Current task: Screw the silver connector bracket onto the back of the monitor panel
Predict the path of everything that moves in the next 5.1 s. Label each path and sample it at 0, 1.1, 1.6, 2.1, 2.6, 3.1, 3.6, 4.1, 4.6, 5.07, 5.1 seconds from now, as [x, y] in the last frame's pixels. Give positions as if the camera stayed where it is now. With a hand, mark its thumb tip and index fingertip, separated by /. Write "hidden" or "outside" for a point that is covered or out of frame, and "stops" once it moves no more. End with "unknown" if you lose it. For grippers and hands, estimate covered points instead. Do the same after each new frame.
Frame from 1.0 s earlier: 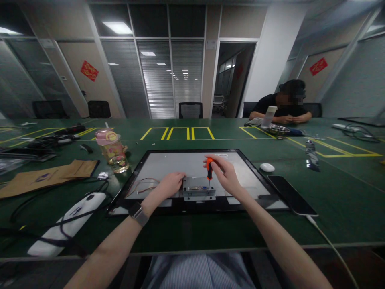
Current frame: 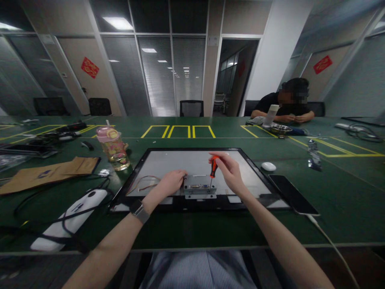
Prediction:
right hand: [217, 159]/[210, 156] [219, 161]/[211, 156] [211, 165]/[210, 159] [216, 163]/[209, 159] [218, 164]/[209, 161] [216, 164]/[208, 160] [215, 165]/[210, 159] [211, 166]/[208, 158] [213, 165]/[207, 158] stops

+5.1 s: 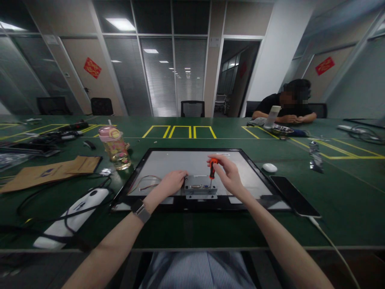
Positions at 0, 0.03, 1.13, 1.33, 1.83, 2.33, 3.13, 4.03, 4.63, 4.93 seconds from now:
orange and black screwdriver: [212, 172] [213, 172] [213, 172] [214, 171] [213, 172] [204, 173] [199, 174] stops
right hand: [214, 164]/[208, 159] [215, 164]/[209, 157] [214, 164]/[209, 159] [216, 164]/[210, 158] [215, 165]/[211, 156] [207, 167]/[210, 160] [203, 174]/[200, 165] [198, 168]/[193, 162] [201, 164]/[193, 159] [199, 168]/[195, 164]

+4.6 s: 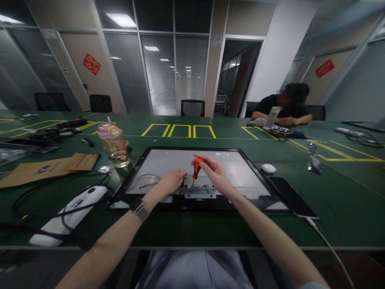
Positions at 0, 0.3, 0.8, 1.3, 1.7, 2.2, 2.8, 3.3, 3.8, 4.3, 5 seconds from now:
right hand: [200, 163]/[193, 158] [199, 167]/[194, 163] [202, 168]/[195, 159] [199, 169]/[198, 161] [202, 166]/[200, 160] [203, 167]/[199, 156] [208, 164]/[200, 157] [203, 168]/[199, 157] [204, 166]/[201, 159] stops

